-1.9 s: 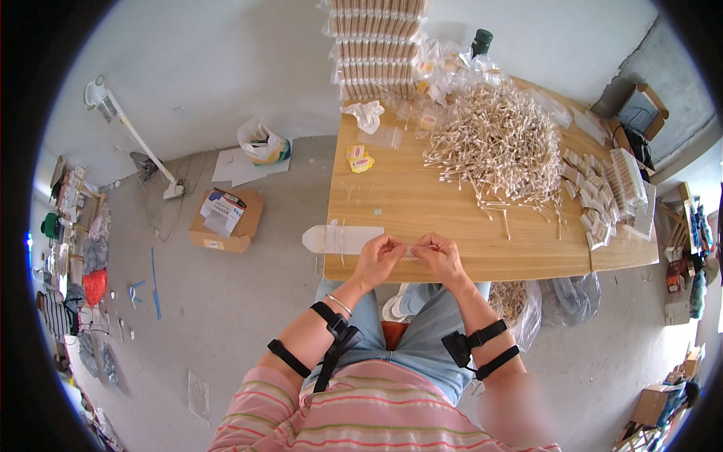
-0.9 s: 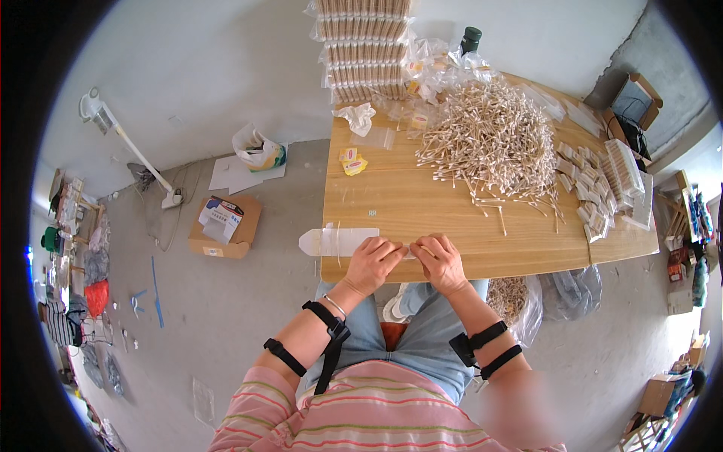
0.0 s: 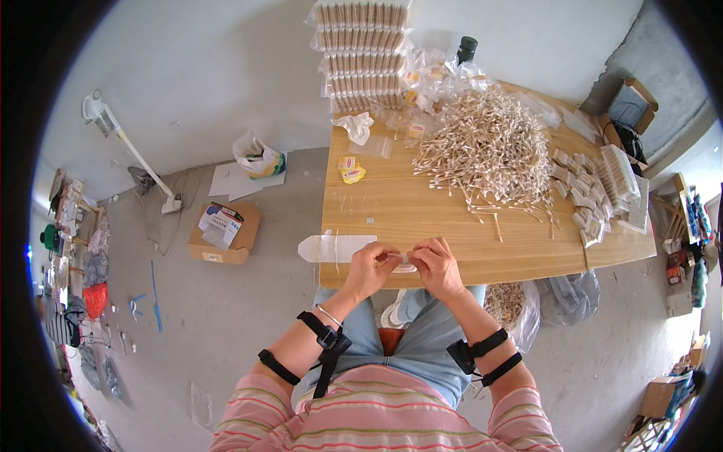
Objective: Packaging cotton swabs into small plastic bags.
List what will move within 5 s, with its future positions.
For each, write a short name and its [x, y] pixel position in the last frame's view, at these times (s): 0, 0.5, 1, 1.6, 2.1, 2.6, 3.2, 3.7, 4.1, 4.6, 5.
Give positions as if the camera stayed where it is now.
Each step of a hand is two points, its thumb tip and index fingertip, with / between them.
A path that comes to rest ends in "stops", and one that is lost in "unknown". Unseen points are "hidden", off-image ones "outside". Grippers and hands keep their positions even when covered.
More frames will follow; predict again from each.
filled cotton swab packet with yellow label: [404, 263] [406, 286] [418, 268] [411, 287] [430, 293] [423, 288] [426, 289] [406, 283] [400, 266] stops
left hand: [398, 259]/[396, 252] [398, 258]/[401, 264] [410, 273]/[398, 238] [429, 302]/[430, 285] [391, 293]/[395, 265] [435, 299]/[437, 282] [432, 301]/[435, 285] [415, 303]/[422, 269] [397, 269]/[397, 258] [398, 266]/[398, 260] [394, 262]/[394, 256]
right hand: [414, 259]/[412, 254] [416, 258]/[413, 261] [426, 251]/[420, 253] [414, 264]/[407, 268] [444, 284]/[439, 283] [423, 273]/[416, 277] [422, 272]/[414, 281] [416, 257]/[413, 258] [407, 264]/[406, 261] stops

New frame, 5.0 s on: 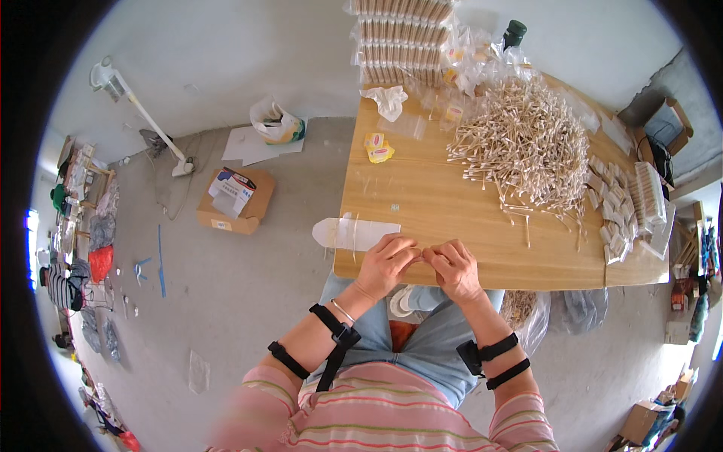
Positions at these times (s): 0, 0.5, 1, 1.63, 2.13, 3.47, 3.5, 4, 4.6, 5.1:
filled cotton swab packet with yellow label: [420, 257] [419, 257] [420, 247] [415, 247] [420, 264] [628, 251] [628, 251] hidden hidden hidden
empty small clear plastic bag: hidden hidden hidden hidden hidden hidden hidden hidden [408, 145] [366, 202]
left hand: [416, 256]/[417, 250] [408, 264]/[415, 254] [414, 251]/[415, 240] [412, 243]/[410, 241] [406, 254]/[404, 250] [382, 238]/[380, 237] [383, 236]/[381, 235] [396, 239]/[395, 237] [404, 242]/[400, 239] [369, 210]/[377, 209]
right hand: [431, 260]/[429, 256] [431, 265]/[425, 253] [429, 248]/[428, 241] [423, 243]/[424, 238] [419, 259]/[420, 254] [567, 230]/[561, 228] [545, 227]/[542, 224] [431, 158]/[429, 157] [417, 152]/[422, 154] [379, 219]/[382, 209]

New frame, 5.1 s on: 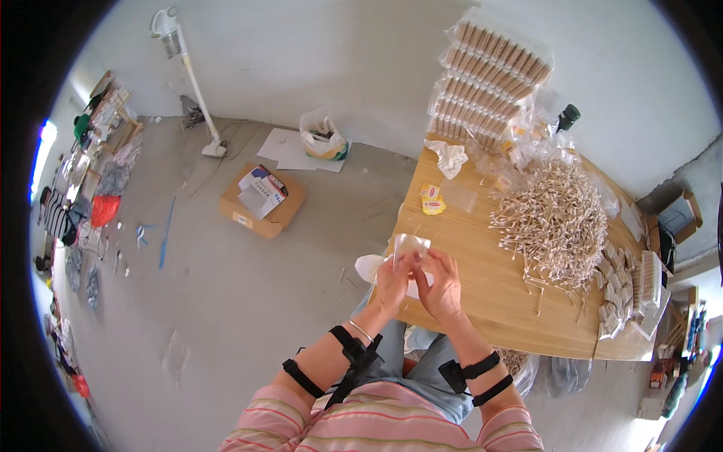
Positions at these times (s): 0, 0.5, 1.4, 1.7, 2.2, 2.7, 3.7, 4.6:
empty small clear plastic bag: [411, 247] [365, 247] [353, 259] [355, 257] [338, 240] [347, 253] [350, 262] [355, 263]
left hand: [412, 255]/[417, 255] [378, 253]/[387, 258] [343, 260]/[340, 257] [345, 264]/[343, 259] [342, 257]/[334, 258] [351, 262]/[349, 263] [368, 277]/[358, 272] [402, 290]/[403, 264]
right hand: [421, 266]/[426, 258] [400, 259]/[394, 261] [352, 260]/[358, 266] [362, 251]/[367, 253] [359, 247]/[359, 247] [368, 254]/[368, 252] [379, 257]/[380, 257] [472, 270]/[494, 261]

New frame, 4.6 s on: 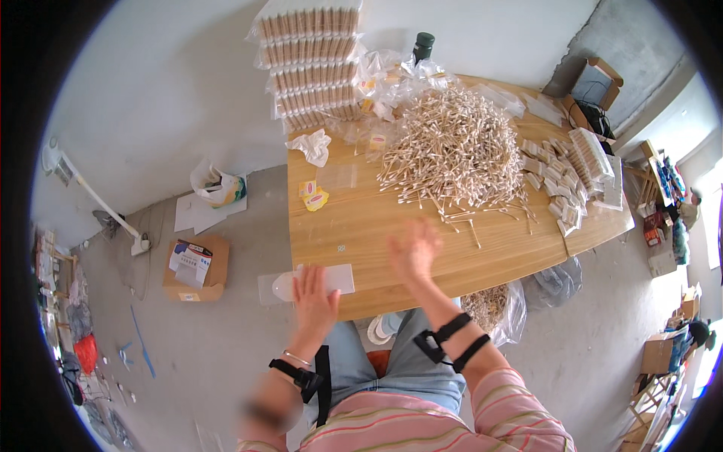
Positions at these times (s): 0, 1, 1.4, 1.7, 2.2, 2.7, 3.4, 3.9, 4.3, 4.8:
bunch of loose cotton swabs: hidden [399, 217] [384, 232] [388, 226] [377, 243] [389, 242] [383, 245] [379, 245] [379, 244] [384, 251]
left hand: [333, 292]/[319, 268] [383, 239]/[380, 230] [370, 251]/[369, 241] [370, 251]/[373, 244] [375, 254]/[371, 231] [375, 254]/[374, 244] [378, 257]/[381, 245] [379, 250]/[363, 223] [378, 250]/[366, 228] [382, 258]/[378, 250]
right hand: [392, 240]/[409, 221] [431, 237]/[436, 226] [401, 245]/[396, 225] [433, 213]/[436, 199] [384, 243]/[376, 230] [399, 251]/[404, 223] [398, 244]/[390, 228] [391, 239]/[391, 233] [403, 225]/[406, 221] [407, 229]/[404, 225]

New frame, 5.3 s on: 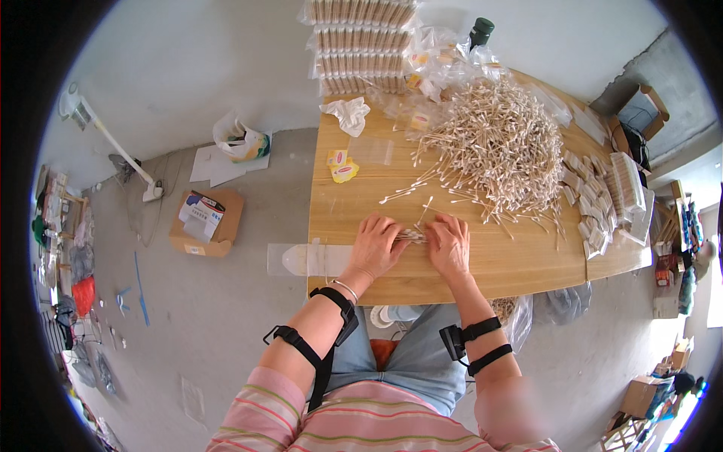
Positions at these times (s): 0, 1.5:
bunch of loose cotton swabs: [410, 235] [407, 255]
left hand: [404, 242]/[401, 228] [406, 274]/[401, 241]
right hand: [433, 233]/[432, 224] [433, 248]/[428, 234]

